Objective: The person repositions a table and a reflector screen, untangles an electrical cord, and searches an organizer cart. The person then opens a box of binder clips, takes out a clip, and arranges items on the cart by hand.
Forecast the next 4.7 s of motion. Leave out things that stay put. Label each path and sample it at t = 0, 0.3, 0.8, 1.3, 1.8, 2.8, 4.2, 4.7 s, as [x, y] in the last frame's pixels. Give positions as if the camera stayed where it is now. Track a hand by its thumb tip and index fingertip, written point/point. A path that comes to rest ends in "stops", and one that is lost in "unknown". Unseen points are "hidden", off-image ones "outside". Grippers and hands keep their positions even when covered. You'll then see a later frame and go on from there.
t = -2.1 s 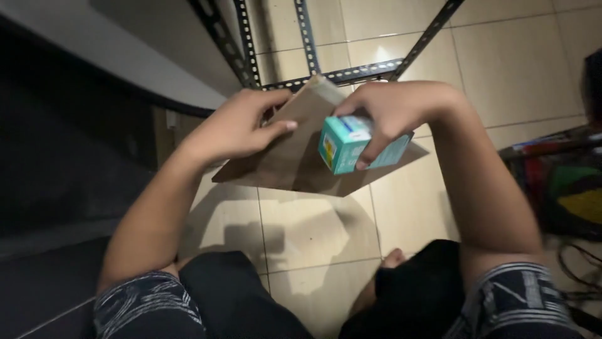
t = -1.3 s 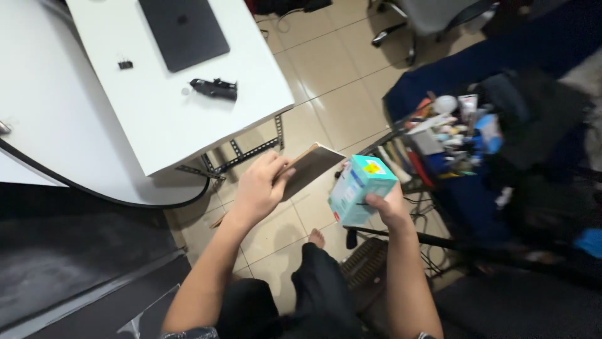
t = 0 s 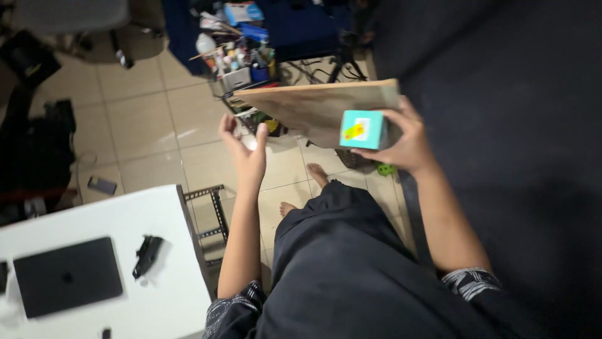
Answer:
brown wooden board: [318, 111] [380, 121] [456, 134] [483, 176] [468, 178] [408, 217] [426, 211] [426, 211]
small teal box: [362, 130] [435, 149] [507, 167] [501, 202] [473, 208] [411, 242] [446, 149] [426, 174]
left hand: [263, 125]/[227, 112] [317, 128]/[310, 116] [377, 129]/[370, 124] [426, 158]/[421, 146] [402, 176]/[400, 170] [397, 207]/[400, 208] [415, 125]/[416, 123] [393, 184]/[396, 187]
right hand: [359, 148]/[379, 113] [420, 165]/[439, 134] [487, 179]/[511, 153] [486, 204]/[507, 195] [462, 209]/[480, 206] [402, 239]/[416, 247] [444, 162]/[449, 155] [439, 189]/[431, 186]

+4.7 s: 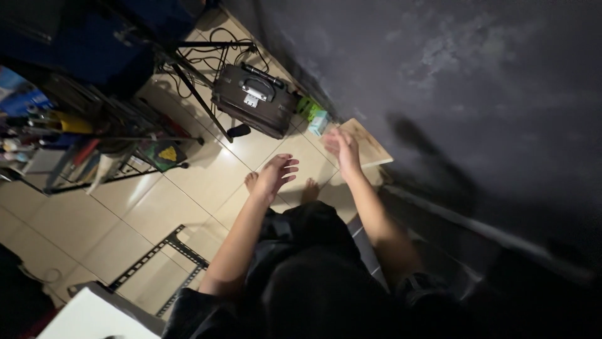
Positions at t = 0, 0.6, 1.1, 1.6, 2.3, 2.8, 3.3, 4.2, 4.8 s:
white table with metal frame: [103, 318] [103, 318] [103, 318] [103, 318] [103, 318] [103, 318] [103, 318] outside outside
left hand: [283, 158]/[291, 158] [202, 205]/[210, 203] [95, 282]/[103, 275] outside/[19, 333] outside outside outside outside outside
right hand: [337, 131]/[332, 131] [245, 164]/[245, 168] [105, 276]/[111, 275] outside outside outside [66, 324]/[60, 310] [73, 327]/[70, 305] [78, 323]/[75, 299]

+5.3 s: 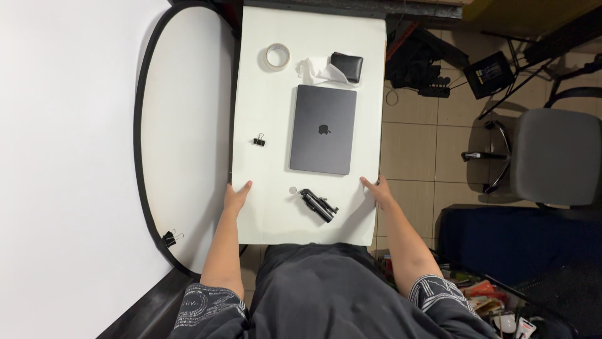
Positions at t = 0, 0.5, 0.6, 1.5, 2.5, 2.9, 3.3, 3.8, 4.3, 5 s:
white table with metal frame: [309, 127] [306, 126] [306, 126] [307, 129] [306, 146] [301, 170] [305, 145] [306, 163] [307, 173] [308, 169]
left hand: [251, 182]/[234, 182] [249, 181]/[234, 181] [249, 181]/[231, 183] [248, 184]/[233, 182] [257, 218]/[222, 198] [254, 216]/[223, 205] [249, 231]/[225, 214] [237, 234]/[230, 226] [240, 238]/[232, 229] [239, 258]/[231, 248]
right hand: [359, 177]/[375, 176] [360, 177]/[377, 175] [360, 178]/[378, 175] [360, 181]/[374, 178] [349, 207]/[377, 190] [354, 211]/[367, 207] [353, 219]/[366, 213] [356, 227]/[367, 225] [360, 230]/[370, 228] [359, 249]/[374, 245]

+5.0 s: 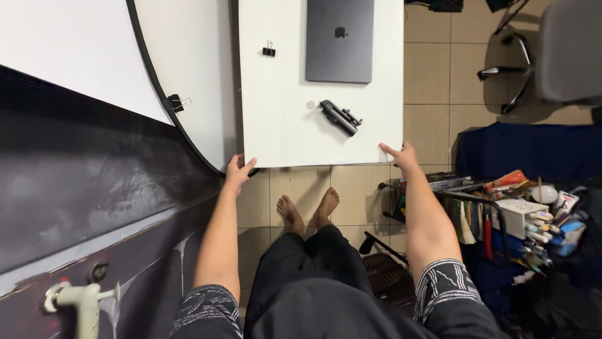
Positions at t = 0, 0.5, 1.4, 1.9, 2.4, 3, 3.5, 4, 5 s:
white table with metal frame: [322, 57] [319, 61] [315, 81] [310, 85] [277, 49] stops
black organizer cart with supplies: [508, 217] [508, 217] [508, 217] [508, 217] [508, 217] [508, 217] [508, 217] [527, 222] [599, 246]
left hand: [255, 159]/[246, 156] [251, 178]/[242, 174] [247, 195]/[237, 190] [244, 191]/[223, 174] [357, 152]/[350, 127] [589, 200]/[595, 192] outside [599, 229]/outside [581, 199]/[580, 202]
right hand: [381, 145]/[395, 144] [376, 166]/[390, 162] [368, 189]/[383, 185] [368, 194]/[388, 184] [466, 196]/[466, 183] [580, 261]/[578, 256] [543, 250]/[539, 251] [462, 244]/[428, 257] [488, 285]/[479, 278]

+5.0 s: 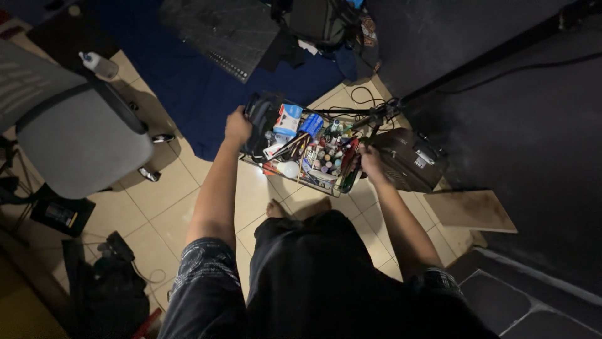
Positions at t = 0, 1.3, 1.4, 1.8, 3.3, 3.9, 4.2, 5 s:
black organizer cart with supplies: [303, 146] [283, 217] stops
left hand: [245, 116]/[245, 109] [75, 265]/[77, 260] [61, 278]/[64, 273] outside outside outside/[243, 329] [240, 333]/[245, 318] [259, 312]/[261, 297]
right hand: [361, 144]/[358, 151] [137, 201]/[128, 197] [129, 204]/[121, 202] [88, 287]/[83, 287] outside outside outside outside

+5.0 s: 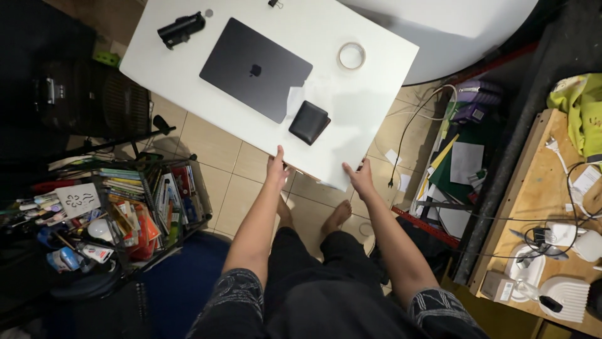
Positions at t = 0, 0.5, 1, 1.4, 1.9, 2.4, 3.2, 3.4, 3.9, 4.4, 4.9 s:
white table with metal frame: [271, 66] [244, 56] [227, 50] [229, 59] [233, 56] [233, 56] [233, 56] [233, 56] [233, 56] [233, 56] [248, 66]
left hand: [280, 145]/[280, 148] [260, 139]/[262, 142] [246, 134]/[249, 137] [247, 138]/[248, 140] [274, 161]/[256, 150] [401, 168]/[403, 165] [327, 203]/[328, 201] [312, 193]/[312, 189] [324, 158]/[313, 145] [329, 168]/[304, 145] [335, 138]/[329, 107]
right hand: [344, 163]/[357, 159] [324, 159]/[339, 155] [310, 156]/[324, 152] [310, 156]/[325, 152] [338, 167]/[350, 155] [464, 218]/[471, 211] [355, 226]/[364, 221] [340, 194]/[349, 186] [363, 100]/[365, 91] [358, 94]/[367, 87] [347, 81]/[344, 81]

